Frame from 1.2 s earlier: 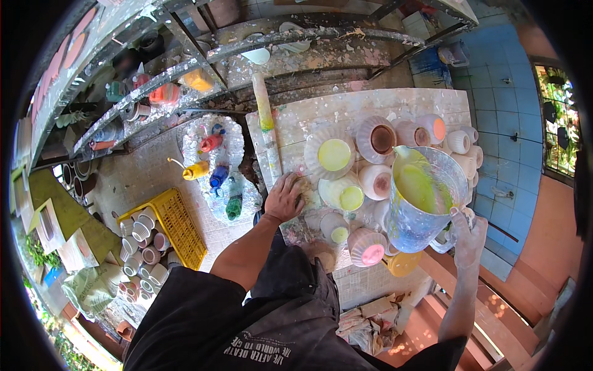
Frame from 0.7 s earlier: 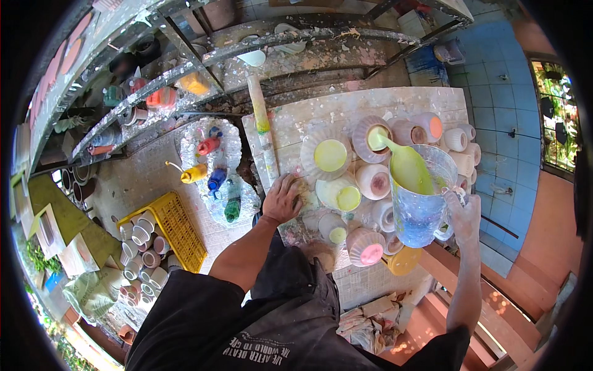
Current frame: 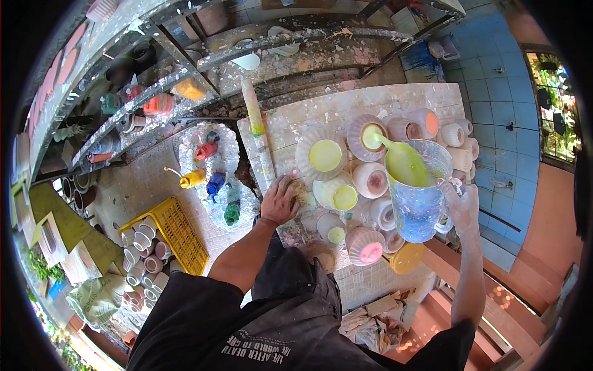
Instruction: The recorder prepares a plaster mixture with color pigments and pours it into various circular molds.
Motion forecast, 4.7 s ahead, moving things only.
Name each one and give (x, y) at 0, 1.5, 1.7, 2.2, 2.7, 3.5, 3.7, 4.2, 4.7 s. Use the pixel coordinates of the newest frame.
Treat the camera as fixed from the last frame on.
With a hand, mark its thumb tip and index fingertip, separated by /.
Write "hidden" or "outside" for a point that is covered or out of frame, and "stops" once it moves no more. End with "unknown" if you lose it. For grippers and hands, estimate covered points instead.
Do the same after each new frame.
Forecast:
translucent plastic pitcher: (417, 188) (417, 189) (418, 189) (418, 189) (418, 188) (419, 186) (421, 185) (436, 206) (421, 234)
right hand: (441, 185)/(441, 190) (441, 185)/(440, 188) (443, 183)/(442, 192) (443, 183)/(443, 191) (442, 182)/(442, 189) (443, 180)/(443, 188) (447, 184)/(446, 192) (469, 229)/(466, 244) (443, 241)/(446, 253)

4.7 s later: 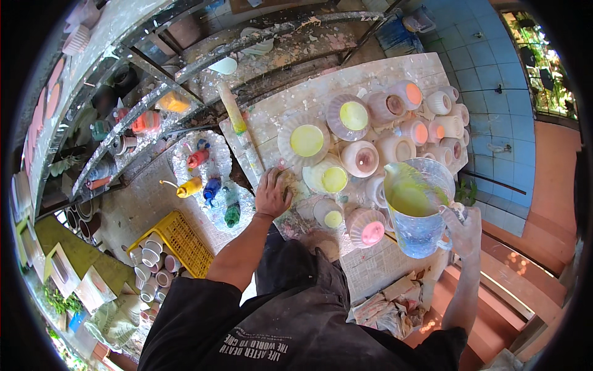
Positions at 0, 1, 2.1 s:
right hand: (443, 209)/(449, 221) (431, 203)/(438, 207) (430, 202)/(433, 207)

